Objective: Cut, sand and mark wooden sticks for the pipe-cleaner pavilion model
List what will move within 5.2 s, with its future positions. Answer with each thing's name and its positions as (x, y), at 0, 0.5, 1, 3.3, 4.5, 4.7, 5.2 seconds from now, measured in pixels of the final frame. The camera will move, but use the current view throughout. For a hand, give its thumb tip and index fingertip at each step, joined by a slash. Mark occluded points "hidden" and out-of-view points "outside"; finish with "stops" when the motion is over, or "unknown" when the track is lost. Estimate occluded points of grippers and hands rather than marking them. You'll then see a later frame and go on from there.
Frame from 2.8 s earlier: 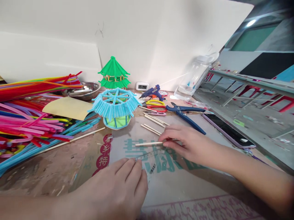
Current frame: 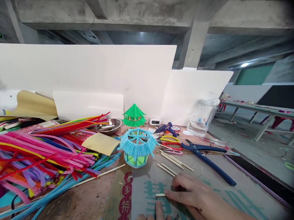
green pipe-cleaner pavilion: (135, 118) (135, 118) (135, 118) (192, 126) (204, 162) (213, 176) (209, 175)
wooden stick: (164, 195) (163, 194) (171, 191) hidden outside (270, 111) (251, 114)
right hand: (178, 195)/(168, 202) (177, 196)/(166, 202) (181, 193)/(166, 193) unknown

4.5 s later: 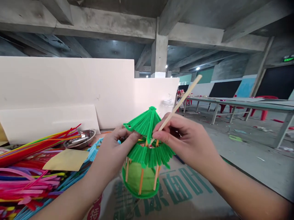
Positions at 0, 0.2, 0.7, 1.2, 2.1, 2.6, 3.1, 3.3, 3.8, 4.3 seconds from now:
green pipe-cleaner pavilion: (146, 152) (151, 160) (149, 160) (147, 159) (147, 162) (145, 146) (96, 113) (104, 119) (105, 121) (106, 124)
wooden stick: (176, 109) (165, 111) (160, 114) (158, 114) (158, 113) (184, 103) (151, 125) (155, 137) (139, 176) (141, 176)
left hand: (141, 133)/(137, 144) (145, 135)/(140, 145) (145, 136)/(142, 145) (144, 134)/(146, 144) (144, 133)/(146, 135) (136, 122)/(136, 128) (90, 106)/(91, 111) (98, 118)/(97, 121) unknown
right hand: (152, 131)/(161, 139) (153, 123)/(162, 133) (148, 130)/(160, 133) (149, 128)/(160, 132) (150, 125)/(157, 131) (177, 103)/(174, 115) (143, 137)/(145, 143) (137, 144)/(132, 146) (142, 175)/(136, 173) (144, 179)/(140, 181)

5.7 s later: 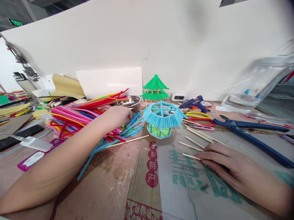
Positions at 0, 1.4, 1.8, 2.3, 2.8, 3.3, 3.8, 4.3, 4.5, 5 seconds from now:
wooden stick: (198, 158) (226, 167) (226, 167) (226, 167) (222, 164) (197, 158) (195, 153) (202, 150) (201, 149) (198, 150)
purple pen: hidden hidden outside outside (230, 151) (208, 156) (206, 150) (211, 150) stops
clear plastic ruler: (217, 183) (217, 183) (217, 183) (205, 193) (209, 188) (195, 172) hidden hidden hidden hidden
right hand: (206, 162)/(195, 159) (233, 171)/(226, 156) outside unknown

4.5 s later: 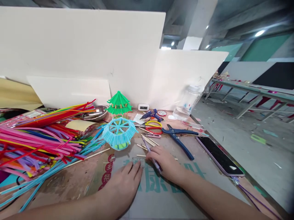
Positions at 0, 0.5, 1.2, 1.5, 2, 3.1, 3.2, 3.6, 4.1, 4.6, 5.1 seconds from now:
wooden stick: (145, 156) (142, 158) (149, 151) (148, 153) (146, 153) (145, 153) (145, 153) (146, 153) (139, 153) stops
purple pen: (152, 155) (150, 157) (148, 150) (146, 153) (144, 155) (143, 156) (143, 156) (143, 154) (158, 157) (157, 161) (157, 160)
clear plastic ruler: hidden hidden (136, 163) (133, 160) (132, 159) (131, 159) (131, 159) (132, 160) stops
left hand: (134, 180)/(142, 168) (136, 176)/(142, 164) (129, 175)/(141, 162) (134, 173)/(142, 162) (136, 181)/(143, 166) (133, 176)/(141, 162) (133, 177)/(141, 163) (133, 176)/(141, 162) (129, 179)/(141, 163) stops
right hand: (153, 162)/(147, 162) (150, 162)/(144, 162) (147, 156)/(144, 156) (144, 158)/(140, 158) (141, 161)/(138, 161) (141, 160)/(136, 161) (141, 160)/(136, 160) (140, 160)/(137, 159) (142, 151)/(144, 152) (140, 155)/(146, 157) (141, 155)/(146, 157)

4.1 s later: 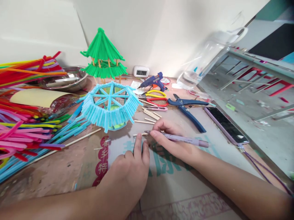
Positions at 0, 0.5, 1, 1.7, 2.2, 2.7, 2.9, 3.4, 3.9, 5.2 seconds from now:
wooden stick: (147, 134) (144, 135) (145, 135) (145, 135) (145, 135) (145, 135) (145, 135) (145, 134) (148, 135) (151, 101)
purple pen: (178, 139) (173, 141) (173, 141) (174, 141) (173, 140) (173, 141) (173, 140) (172, 140) (177, 141) (158, 120)
left hand: (134, 163)/(147, 142) (133, 162)/(146, 141) (134, 163)/(147, 141) (133, 163)/(146, 141) (133, 163)/(146, 140) (134, 163)/(146, 141) (134, 162)/(146, 140) (134, 163)/(146, 140) (133, 163)/(146, 142) (95, 64)/(93, 60)
right hand: (152, 132)/(154, 132) (148, 135)/(156, 137) (148, 135)/(156, 137) (148, 134)/(156, 137) (147, 134)/(156, 137) (148, 134)/(156, 138) (148, 134)/(155, 137) (148, 135)/(155, 138) (153, 132)/(153, 131) (175, 89)/(162, 90)

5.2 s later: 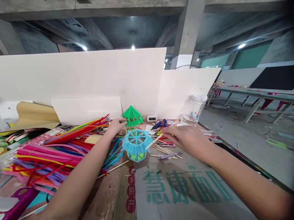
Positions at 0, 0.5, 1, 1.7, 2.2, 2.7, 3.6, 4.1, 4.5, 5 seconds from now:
green pipe-cleaner pavilion: (132, 119) (133, 119) (138, 118) (157, 134) (158, 132) (158, 130) (163, 138) (165, 142) (164, 139) (164, 134)
wooden stick: (157, 139) (143, 118) (190, 92) (182, 97) (276, 57) (206, 82) (183, 98) (186, 95) (188, 94) (203, 82)
left hand: (128, 121)/(127, 119) (130, 117)/(128, 115) (128, 103)/(128, 107) (149, 118)/(148, 118) unknown
right hand: (166, 134)/(162, 134) (145, 109)/(147, 106) (189, 86)/(186, 90) (182, 90)/(178, 94) (218, 93)/(219, 91) (197, 88)/(195, 93) (182, 88)/(178, 95) (185, 87)/(181, 94) (187, 87)/(183, 93) (198, 87)/(192, 91)

